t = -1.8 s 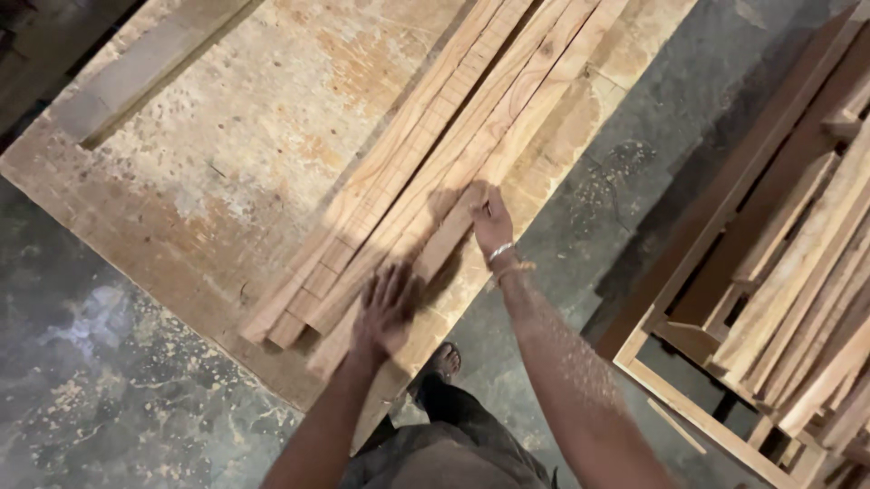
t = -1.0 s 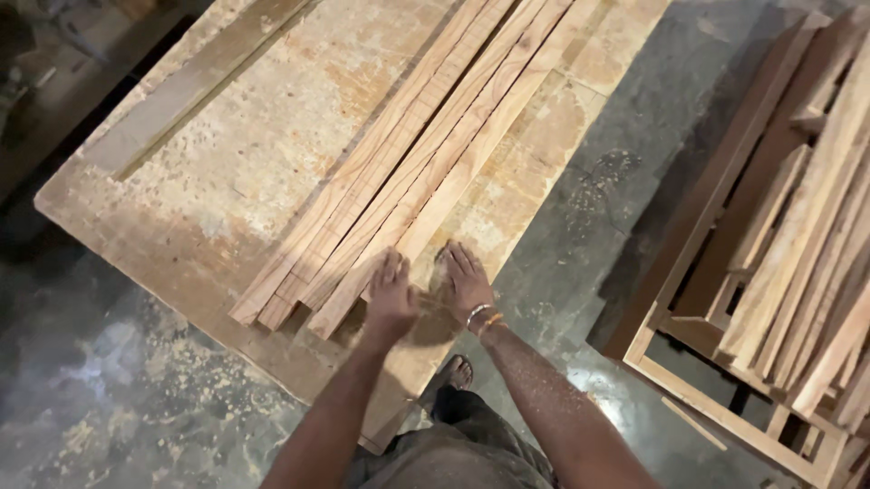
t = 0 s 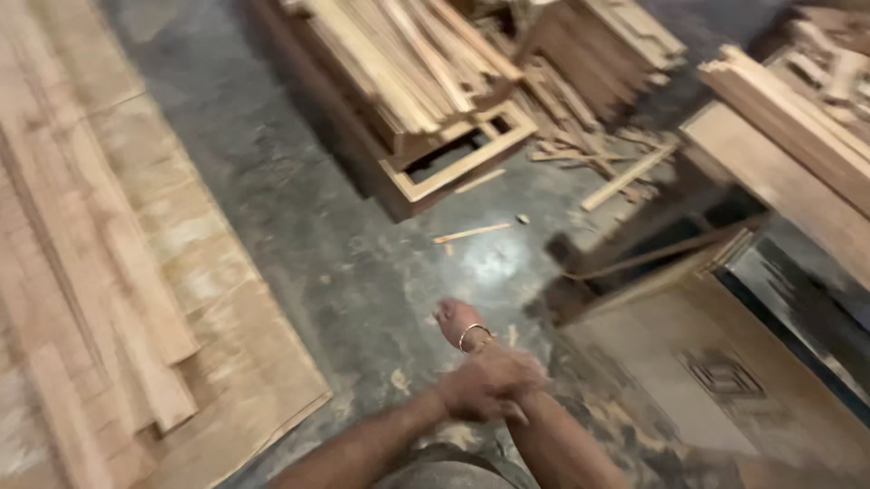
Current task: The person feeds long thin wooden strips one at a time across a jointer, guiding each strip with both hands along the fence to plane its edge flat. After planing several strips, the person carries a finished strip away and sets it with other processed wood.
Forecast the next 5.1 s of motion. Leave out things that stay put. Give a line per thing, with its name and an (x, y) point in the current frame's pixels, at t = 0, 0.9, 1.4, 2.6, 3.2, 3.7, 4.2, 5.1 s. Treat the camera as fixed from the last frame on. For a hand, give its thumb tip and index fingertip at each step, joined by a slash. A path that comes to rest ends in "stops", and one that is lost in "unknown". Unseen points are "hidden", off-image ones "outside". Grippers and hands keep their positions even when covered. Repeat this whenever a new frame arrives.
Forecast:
left hand: (522, 420)/(543, 383) outside outside outside outside outside outside outside
right hand: (428, 315)/(435, 307) outside (684, 453)/(682, 443) outside/(760, 488) outside outside outside outside

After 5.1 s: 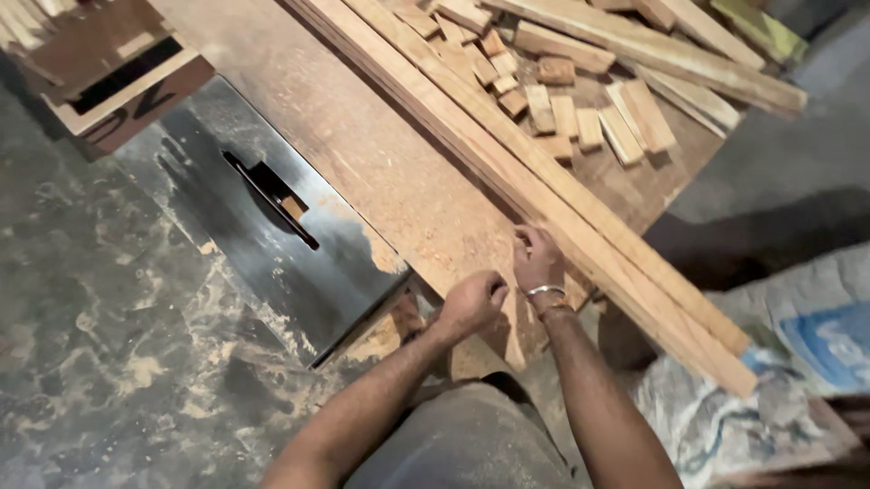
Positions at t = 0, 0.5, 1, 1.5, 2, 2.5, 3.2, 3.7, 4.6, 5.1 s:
long wooden strip with saw marks: (510, 140) (465, 86) (459, 77) (454, 81) (431, 140) (462, 231) (479, 384) (451, 425) (424, 401) (415, 396)
left hand: (505, 290)/(500, 286) (521, 252)/(516, 251) (529, 243)/(524, 243) (515, 251)/(510, 251) (454, 194)/(471, 200) (517, 322)/(516, 322) (502, 410)/(513, 417) (380, 362)/(342, 345) (336, 300)/(302, 280) (321, 290)/(294, 269)
right hand: (515, 235)/(516, 224) (549, 179)/(565, 157) (540, 175)/(558, 163) (540, 161)/(556, 162) (570, 315)/(575, 317) (513, 347)/(526, 314) outside/(574, 470) outside outside outside

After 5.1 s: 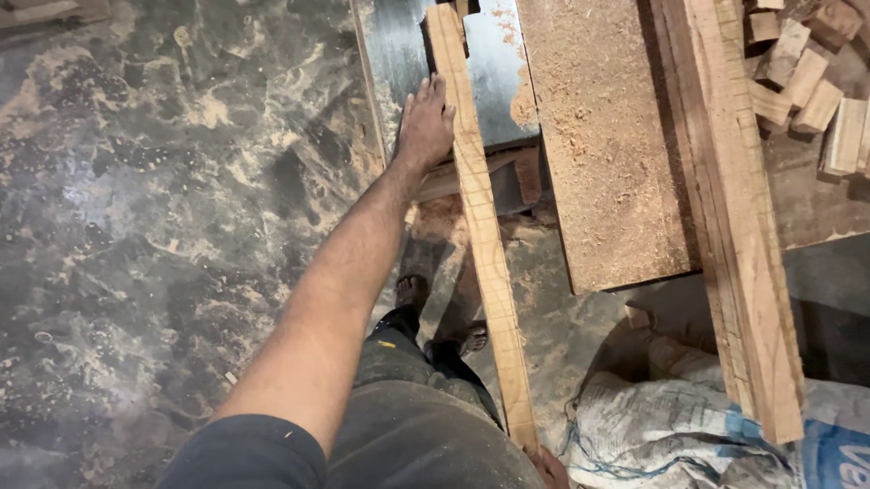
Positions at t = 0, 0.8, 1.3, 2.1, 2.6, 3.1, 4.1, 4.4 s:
long wooden strip with saw marks: (487, 251) (487, 232) (486, 215) (476, 181) (473, 164) (468, 149) (459, 116) (458, 105)
left hand: (456, 103)/(441, 66) (456, 78)/(435, 40) (452, 56)/(432, 19) (442, 30)/outside (438, 18)/outside (435, 9)/outside outside outside
right hand: (518, 427)/(508, 428) (520, 412)/(515, 413) (524, 396)/(507, 398) (517, 369)/(507, 364) (521, 358)/(504, 355) (513, 351)/(499, 343) (503, 330)/(493, 330) (502, 325)/(494, 325)

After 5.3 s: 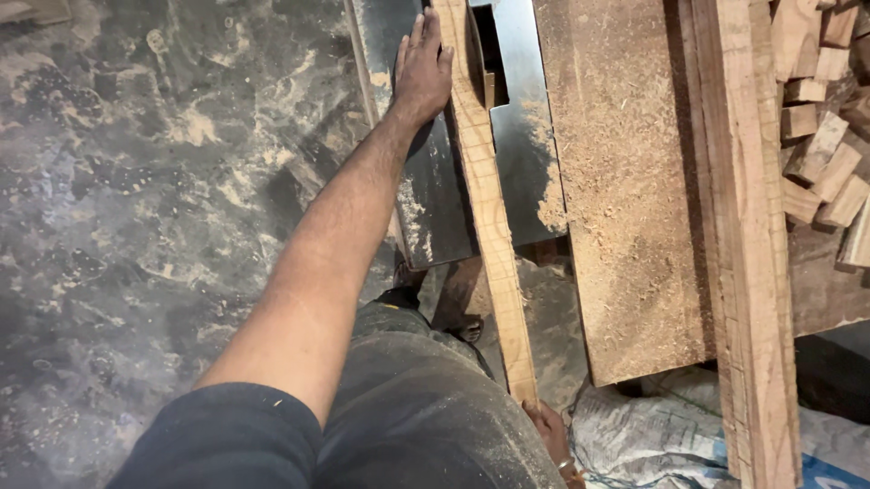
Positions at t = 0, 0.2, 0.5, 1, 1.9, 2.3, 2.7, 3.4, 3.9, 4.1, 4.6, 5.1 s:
long wooden strip with saw marks: (484, 187) (483, 183) (483, 183) (487, 205) (486, 200) (485, 194) (484, 186) (481, 172) (480, 163) (479, 155) (475, 146) (475, 137)
left hand: (452, 44)/(434, 0) (450, 40)/outside (449, 49)/(429, 6) (470, 137)/(450, 109) (467, 121)/(445, 95) (464, 114)/(442, 87) (462, 102)/(441, 76) (460, 86)/(438, 60) (457, 75)/(442, 54) (457, 71)/(441, 48) (453, 58)/(432, 32) (450, 44)/(431, 21)
right hand: (527, 401)/(517, 408) (526, 395)/(521, 409) (527, 398)/(522, 396) (530, 397)/(523, 403) (533, 412)/(524, 426) (532, 406)/(521, 412) (533, 401)/(521, 406) (530, 390)/(523, 399) (528, 384)/(519, 393) (527, 381)/(518, 392) (525, 371)/(520, 389) (524, 363)/(516, 376)

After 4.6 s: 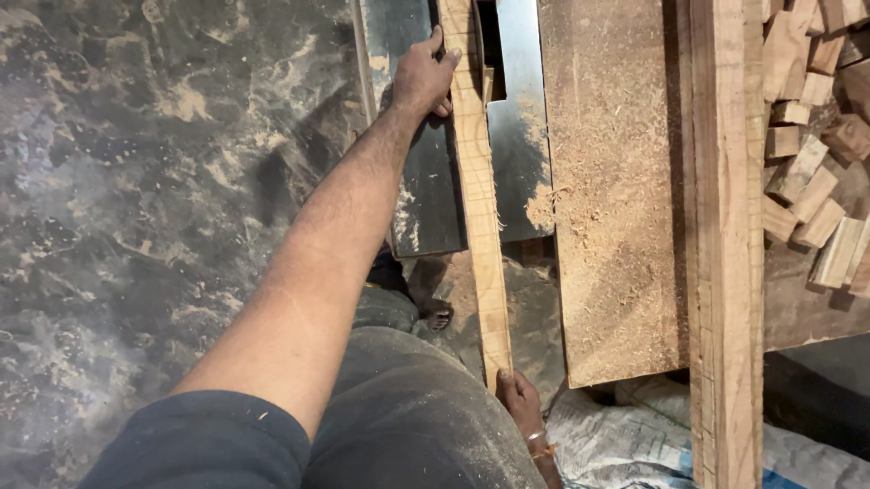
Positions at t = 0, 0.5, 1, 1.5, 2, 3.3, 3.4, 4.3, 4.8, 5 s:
long wooden strip with saw marks: (472, 143) (472, 134) (471, 125) (468, 114) (466, 102) (464, 106) (465, 108) (471, 135) stops
left hand: (456, 52)/(437, 24) (454, 38)/(437, 13) (453, 22)/outside (450, 7)/outside outside outside (439, 65)/(438, 39) (462, 130)/(445, 101) (461, 121)/(443, 91) (461, 116)/(443, 86)
right hand: (504, 371)/(498, 388) (504, 363)/(495, 375) (502, 353)/(493, 360) (501, 344)/(495, 363) (499, 334)/(491, 347) (495, 319)/(490, 323) (493, 318)/(487, 327) (467, 336)/(493, 302) (469, 328)/(492, 295) (468, 326)/(492, 292)

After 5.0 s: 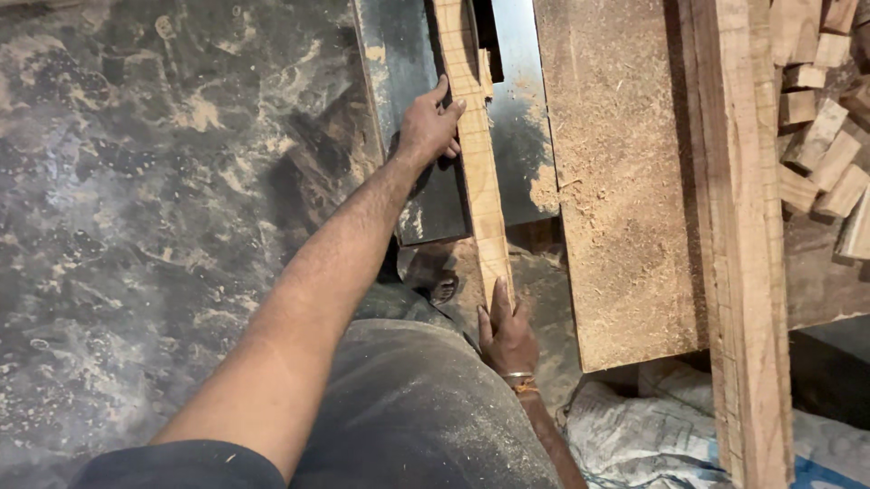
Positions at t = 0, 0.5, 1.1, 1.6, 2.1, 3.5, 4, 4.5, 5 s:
long wooden strip with saw marks: (473, 117) (473, 113) (470, 107) (470, 104) (469, 99) (464, 80) (464, 85) (466, 92) (465, 92)
left hand: (462, 104)/(443, 75) (461, 92)/(443, 63) (459, 82)/(442, 54) (459, 73)/(438, 46) (457, 67)/(437, 39) (450, 33)/(434, 8) (460, 119)/(449, 94) stops
right hand: (480, 313)/(502, 277) (480, 302)/(501, 267) (477, 294)/(498, 258) (478, 288)/(499, 252) (477, 282)/(498, 245) (470, 257)/(490, 217) (467, 255)/(495, 217) (498, 278)/(497, 284) (499, 277)/(497, 283)

